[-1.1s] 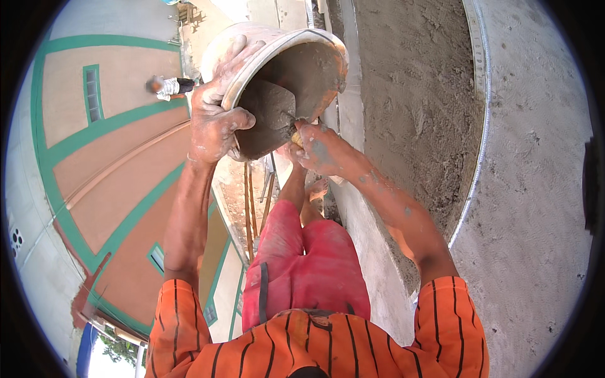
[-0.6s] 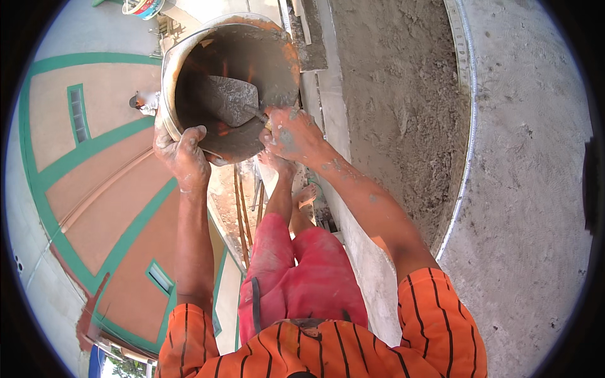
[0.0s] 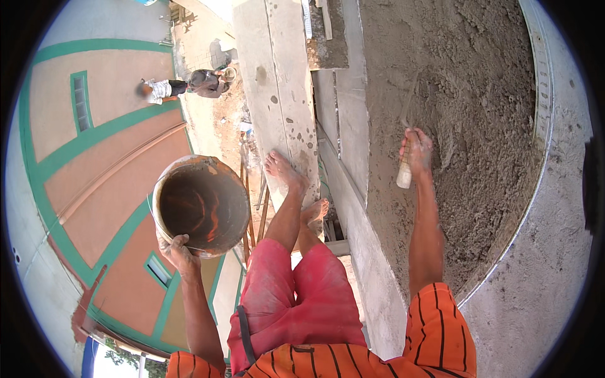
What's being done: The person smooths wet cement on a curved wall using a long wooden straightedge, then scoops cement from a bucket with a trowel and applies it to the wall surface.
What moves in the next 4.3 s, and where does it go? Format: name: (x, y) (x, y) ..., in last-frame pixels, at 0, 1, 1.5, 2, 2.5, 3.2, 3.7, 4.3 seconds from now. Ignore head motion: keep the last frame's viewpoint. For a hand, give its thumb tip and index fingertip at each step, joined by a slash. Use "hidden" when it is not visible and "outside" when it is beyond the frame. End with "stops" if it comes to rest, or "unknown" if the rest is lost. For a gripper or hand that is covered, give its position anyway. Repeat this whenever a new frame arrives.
cement-stained bucket: (201, 206) (233, 218) (243, 219) (241, 218) (241, 218) (243, 223) (231, 233) (231, 225)
metal trowel with wooden handle: (408, 121) (443, 185) (340, 177) (397, 109) (450, 129) (429, 196) (411, 146) (415, 142)
left hand: (180, 233)/(162, 216) (208, 254)/(194, 226) (218, 255)/(202, 225) (217, 254)/(204, 226) (217, 252)/(204, 222) (219, 257)/(206, 228) (210, 265)/(192, 241) (210, 263)/(196, 240)
right hand: (397, 130)/(396, 135) (426, 210)/(434, 211) (365, 235)/(384, 220) (402, 124)/(408, 127) (440, 156)/(446, 159) (419, 253)/(433, 247) (407, 156)/(409, 160) (411, 163)/(417, 165)

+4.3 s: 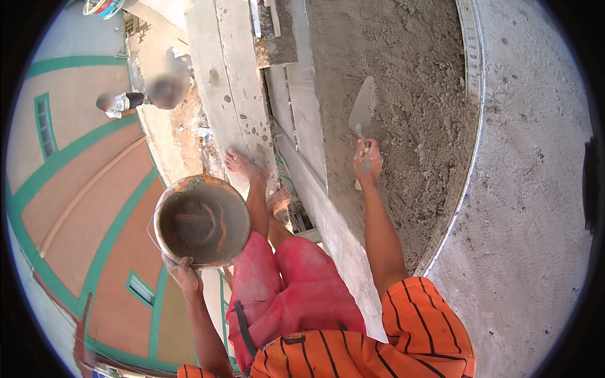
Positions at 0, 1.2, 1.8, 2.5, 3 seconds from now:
cement-stained bucket: (201, 221) (199, 218) (203, 221) (203, 220) (181, 220)
metal trowel with wooden handle: (362, 121) (312, 313) (394, 188) (295, 272) (380, 243)
left hand: (188, 260)/(172, 241) (194, 255)/(185, 245) (200, 260)/(191, 245) (200, 257)/(195, 246) (183, 251)/(186, 250)
right hand: (360, 141)/(367, 142) (374, 322)/(372, 309) (392, 217)/(398, 213) (347, 298)/(351, 280) (381, 258)/(387, 252)

